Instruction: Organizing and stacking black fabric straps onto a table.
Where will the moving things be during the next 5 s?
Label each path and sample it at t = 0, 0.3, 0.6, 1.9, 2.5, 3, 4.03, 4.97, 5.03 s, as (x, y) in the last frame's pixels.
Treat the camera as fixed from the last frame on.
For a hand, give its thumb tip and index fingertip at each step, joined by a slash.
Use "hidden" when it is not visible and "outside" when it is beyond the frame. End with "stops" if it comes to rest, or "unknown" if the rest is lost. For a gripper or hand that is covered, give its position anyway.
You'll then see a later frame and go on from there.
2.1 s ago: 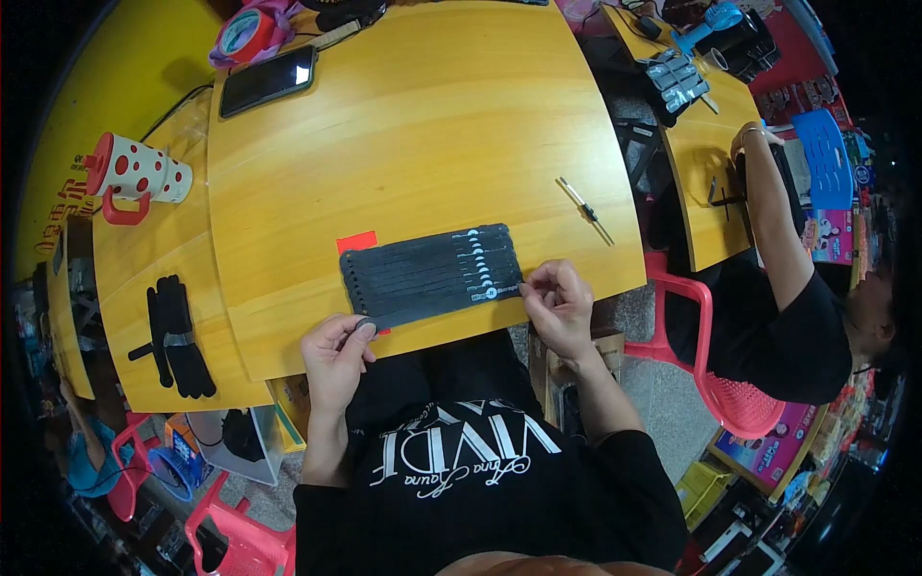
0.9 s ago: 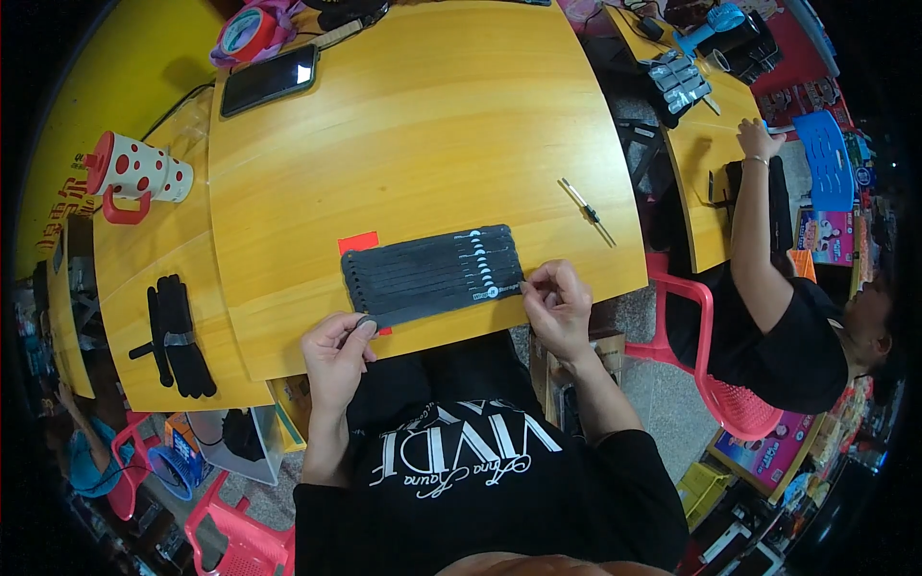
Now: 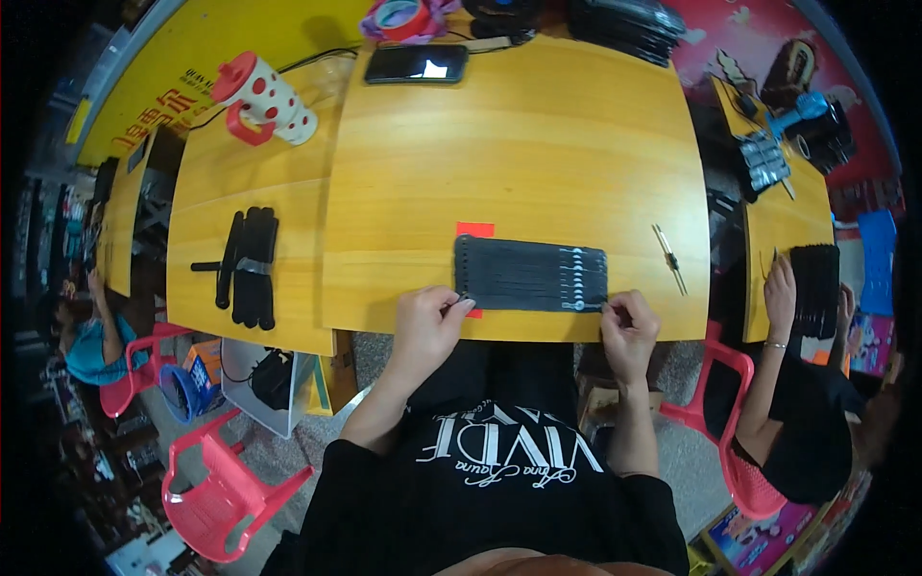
black strap sheet with white logos: (530, 275) (535, 273) (537, 276) (541, 233) (533, 215) (541, 207) (463, 287) (546, 248) (546, 248)
left hand: (469, 303)/(458, 307) (467, 299)/(452, 307) (468, 299)/(449, 309) (537, 291)/(535, 223) (523, 275)/(505, 210) (534, 300)/(511, 234) (431, 367)/(438, 363) (631, 25)/(645, 4) (625, 20)/(637, 1)
right hand: (610, 309)/(610, 309) (611, 309)/(611, 308) (612, 307)/(613, 311) (566, 252)/(589, 221) (579, 249)/(602, 248) (583, 242)/(602, 245) (577, 400)/(593, 379) (567, 264)/(562, 242) (568, 268)/(563, 245)

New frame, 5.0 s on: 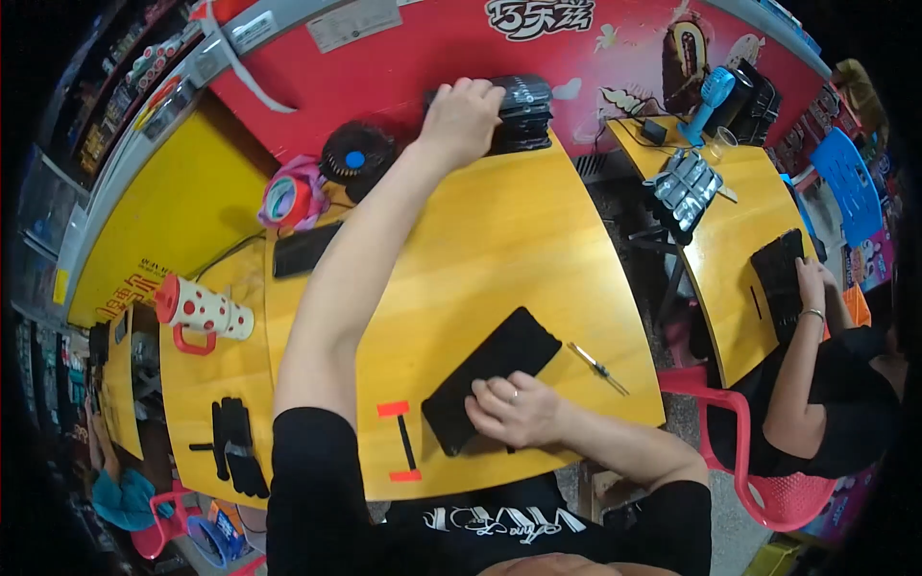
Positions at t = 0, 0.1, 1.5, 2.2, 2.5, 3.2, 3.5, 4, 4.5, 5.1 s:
left hand: (494, 125)/(500, 93) (493, 118)/(498, 89) (480, 105)/(487, 101) (480, 99)/(488, 86) (483, 100)/(489, 92) (487, 85)/(489, 79) (482, 106)/(485, 95) (489, 109)/(488, 102) (484, 146)/(489, 117) (486, 110)/(499, 86)

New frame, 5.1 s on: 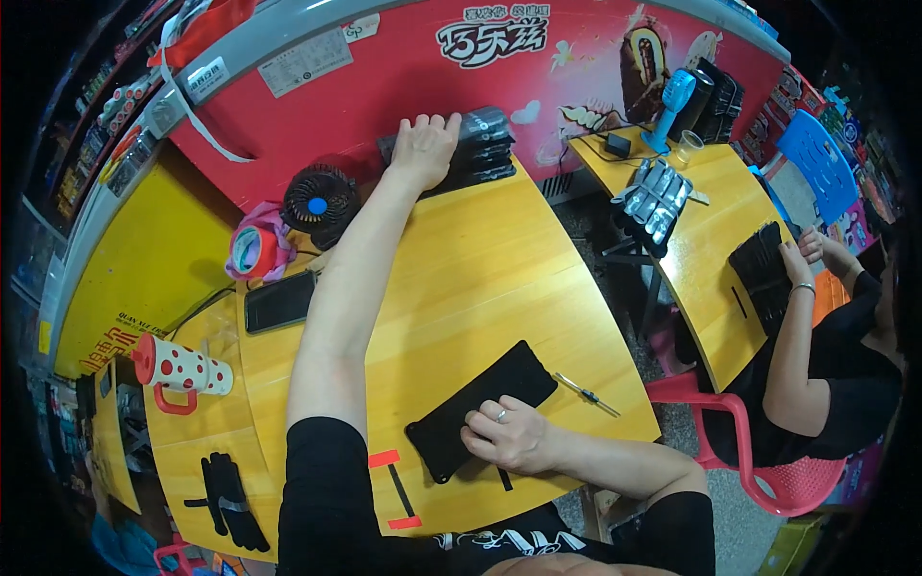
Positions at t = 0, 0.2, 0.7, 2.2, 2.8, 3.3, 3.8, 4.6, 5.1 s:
black strap sheet with white logos: (445, 131) (443, 128) (438, 108) (421, 317) stops
black strap sheet with white logos: hidden hidden hidden (424, 144) (442, 140) (444, 139) (440, 129) (443, 118) (442, 141)
left hand: (439, 146)/(450, 119) (438, 140)/(446, 121) (431, 120)/(434, 109) (420, 265)/(407, 227) (433, 151)/(381, 141) (421, 158)/(395, 148) (414, 148)/(391, 149) (401, 127)/(392, 137) (400, 140)/(393, 152)
right hand: (487, 449)/(473, 435) (485, 450)/(474, 436) (485, 447)/(476, 434) (500, 363)/(498, 348) (511, 116)/(508, 142) (497, 122)/(509, 123) (493, 120)/(512, 107) (503, 91)/(507, 88) (495, 121)/(507, 112)

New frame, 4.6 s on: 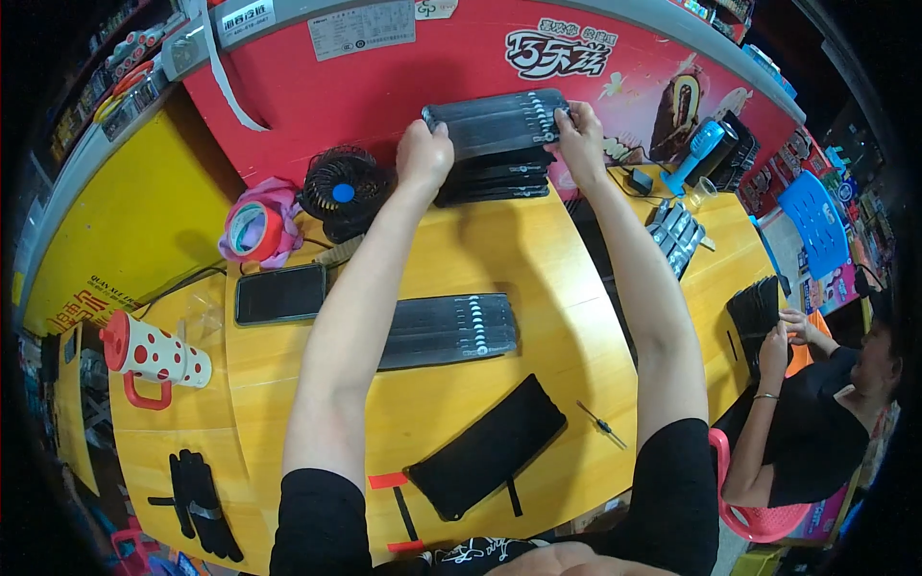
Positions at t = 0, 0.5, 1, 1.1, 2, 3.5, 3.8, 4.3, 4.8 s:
black strap sheet with white logos: (439, 331) (439, 331) (439, 331) (439, 331) (430, 381) (381, 515) (243, 442) outside outside
black strap sheet with white logos: (494, 124) (484, 147) (488, 150) (486, 151) (492, 164) stops
left hand: (445, 123)/(430, 131) (436, 137)/(425, 148) (443, 148)/(428, 153) (441, 151)/(423, 154) (365, 397)/(361, 369) (302, 474)/(334, 459) (165, 410)/(190, 426) outside outside
right hand: (555, 109)/(557, 107) (535, 136)/(547, 130) (544, 138)/(560, 149) (554, 140)/(569, 152) (507, 365)/(519, 355) outside unknown

